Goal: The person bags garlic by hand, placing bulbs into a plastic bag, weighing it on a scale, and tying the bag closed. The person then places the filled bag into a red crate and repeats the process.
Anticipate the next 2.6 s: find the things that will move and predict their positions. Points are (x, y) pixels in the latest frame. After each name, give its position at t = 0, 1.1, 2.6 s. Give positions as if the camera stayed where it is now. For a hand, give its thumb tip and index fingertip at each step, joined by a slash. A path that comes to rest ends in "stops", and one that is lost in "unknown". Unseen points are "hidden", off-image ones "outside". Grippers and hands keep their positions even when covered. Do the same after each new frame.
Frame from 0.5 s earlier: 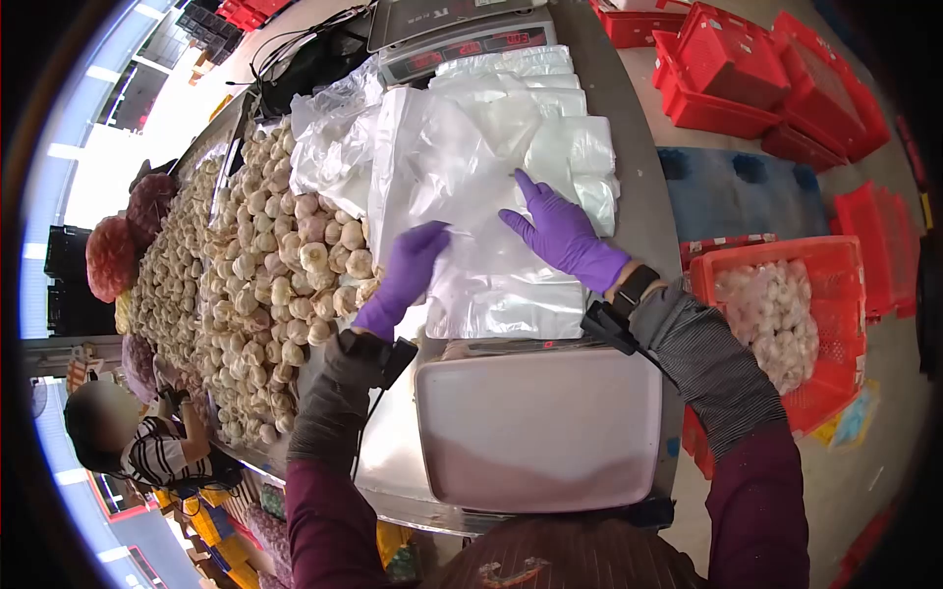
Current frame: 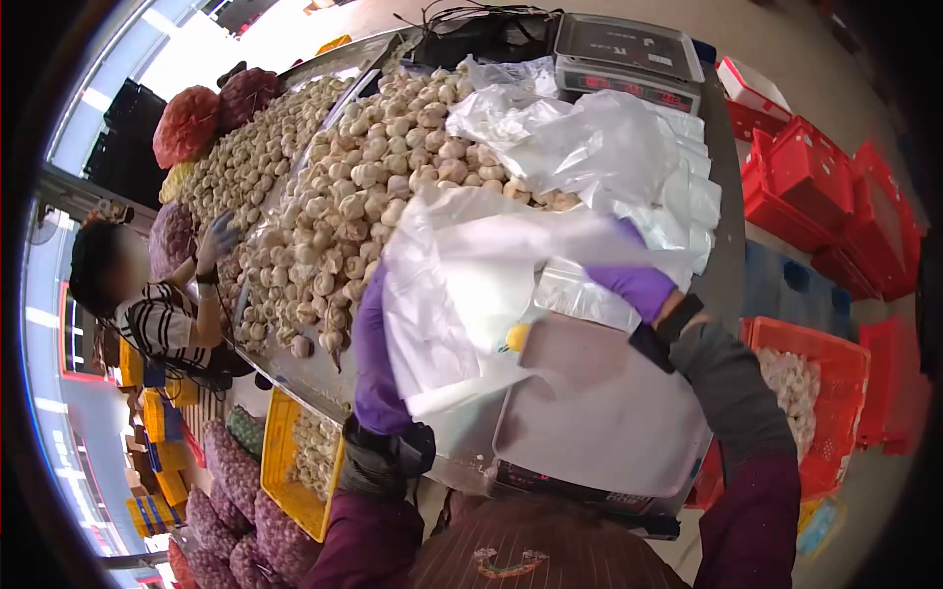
clear plastic bag: (471, 283) (459, 292) (337, 423)
left hand: (384, 281)/(397, 251) (376, 347)/(363, 296) (284, 396)/(288, 384)
right hand: (578, 256)/(587, 245) (487, 290)/(490, 279) (422, 413)/(427, 404)

